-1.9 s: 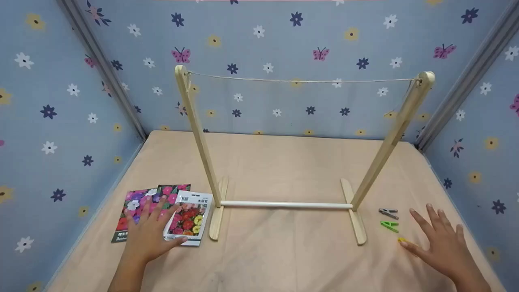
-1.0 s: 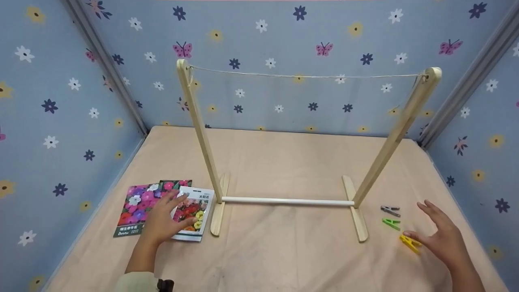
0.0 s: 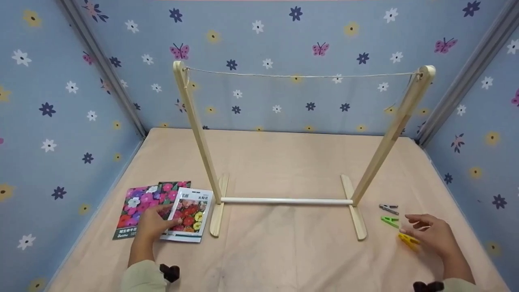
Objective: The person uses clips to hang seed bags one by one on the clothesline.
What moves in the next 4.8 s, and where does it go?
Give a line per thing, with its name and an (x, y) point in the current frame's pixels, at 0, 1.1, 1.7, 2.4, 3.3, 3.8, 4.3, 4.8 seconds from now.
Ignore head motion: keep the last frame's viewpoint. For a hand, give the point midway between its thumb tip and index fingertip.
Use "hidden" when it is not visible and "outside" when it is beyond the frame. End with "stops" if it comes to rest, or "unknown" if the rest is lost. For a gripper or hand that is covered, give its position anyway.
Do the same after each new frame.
white seed packet with red and yellow flowers: (188, 215) (189, 216) (190, 214) (178, 209) (175, 196) (178, 193) (190, 187) (199, 181)
yellow clothespin: (408, 240) (409, 240) (410, 238) (414, 221) (418, 213) (416, 209) (412, 203) (408, 199)
left hand: (173, 209) (173, 209) (170, 208) (154, 202) (154, 195) (156, 190) (169, 186) (178, 180)
right hand: (395, 219) (405, 238) (404, 237) (406, 221) (409, 211) (410, 207) (407, 200) (405, 195)

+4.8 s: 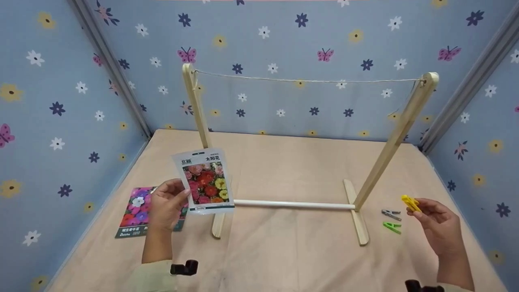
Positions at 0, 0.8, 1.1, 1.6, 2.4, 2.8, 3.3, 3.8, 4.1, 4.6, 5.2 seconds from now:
white seed packet with red and yellow flowers: (204, 181) (235, 171) (248, 170) (268, 172) (295, 173) (302, 164) (318, 153) (331, 142) (342, 137) (355, 128) (365, 125)
yellow clothespin: (411, 204) (408, 196) (406, 193) (403, 185) (408, 177) (413, 168) (419, 147) (433, 118) (438, 93) (425, 75) (403, 77)
left hand: (183, 181) (211, 171) (221, 170) (239, 171) (266, 168) (271, 160) (285, 149) (297, 139) (307, 134) (321, 126) (329, 124)
right hand: (408, 201) (405, 191) (406, 188) (403, 180) (409, 172) (415, 163) (422, 142) (436, 111) (442, 84) (433, 67) (412, 62)

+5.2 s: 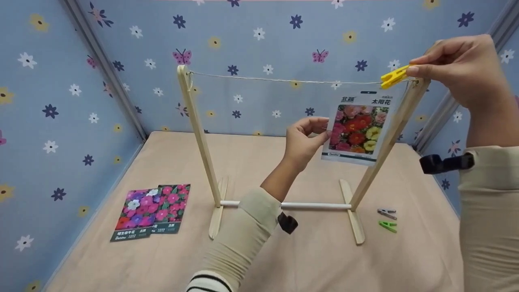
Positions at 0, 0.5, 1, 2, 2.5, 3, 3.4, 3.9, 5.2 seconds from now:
left hand: (324, 124) (325, 124) (327, 123) (327, 125) (325, 129) (314, 130) (304, 136) (289, 147) (234, 175)
right hand: (405, 62) (401, 66) (398, 68) (409, 61) (426, 75) (419, 103) (416, 122) (409, 147) (398, 184)

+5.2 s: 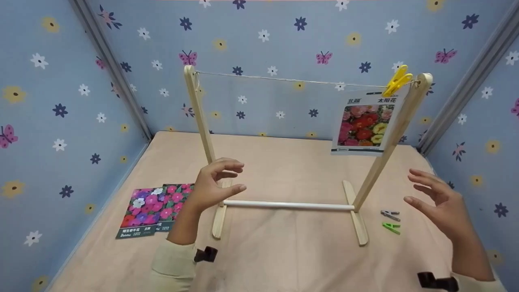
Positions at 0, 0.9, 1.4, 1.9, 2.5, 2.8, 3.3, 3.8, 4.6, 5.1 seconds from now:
seed packet with purple, pink and white flowers: (141, 213) (141, 213) (141, 213) (141, 213) (141, 213) (141, 213) (141, 213) (141, 213) (156, 208) (166, 205)
left hand: (238, 173) (192, 186) (181, 190) (163, 196) (150, 204) (141, 208) (128, 211) (121, 215) (138, 218) (138, 220)
right hand: (402, 185) (403, 199) (399, 205) (400, 212) (401, 218) (399, 219) (394, 222) (393, 224) stops

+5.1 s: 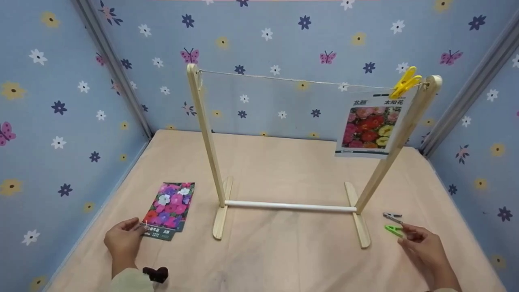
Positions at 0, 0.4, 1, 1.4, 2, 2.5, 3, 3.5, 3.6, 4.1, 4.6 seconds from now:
seed packet with purple, pink and white flowers: (168, 208) (168, 207) (163, 204) (164, 203) (160, 197) (159, 191) (165, 190) (175, 191) (176, 192) (188, 192) (202, 191)
green clothespin: (394, 230) (394, 230) (392, 229) (394, 222) (405, 214) (412, 207) (412, 205) (411, 206) (410, 207) (406, 206) (400, 206)
left hand: (138, 220) (138, 216) (142, 212) (145, 211) (142, 207) (143, 202) (150, 200) (158, 200) (160, 200) (172, 200) (185, 196)
right hand: (394, 229) (394, 228) (392, 227) (392, 221) (400, 210) (407, 205) (408, 203) (409, 203) (408, 204) (405, 204) (399, 203)

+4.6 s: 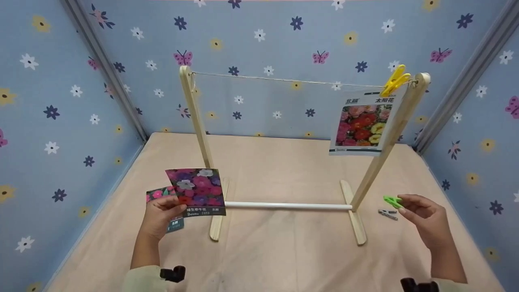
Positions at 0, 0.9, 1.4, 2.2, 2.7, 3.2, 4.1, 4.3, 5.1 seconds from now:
seed packet with purple, pink and white flowers: (197, 192) (220, 185) (228, 180) (241, 168) (244, 162) (246, 155) (258, 146) (260, 143) (270, 137)
green clothespin: (393, 202) (384, 203) (383, 200) (377, 188) (377, 182) (376, 173) (369, 145) (368, 139) (371, 116)
left hand: (181, 198) (199, 191) (207, 186) (216, 177) (218, 172) (220, 165) (228, 157) (230, 154) (239, 149)
right hand: (393, 199) (385, 200) (384, 197) (378, 185) (378, 178) (377, 169) (373, 142) (372, 136) (377, 113)

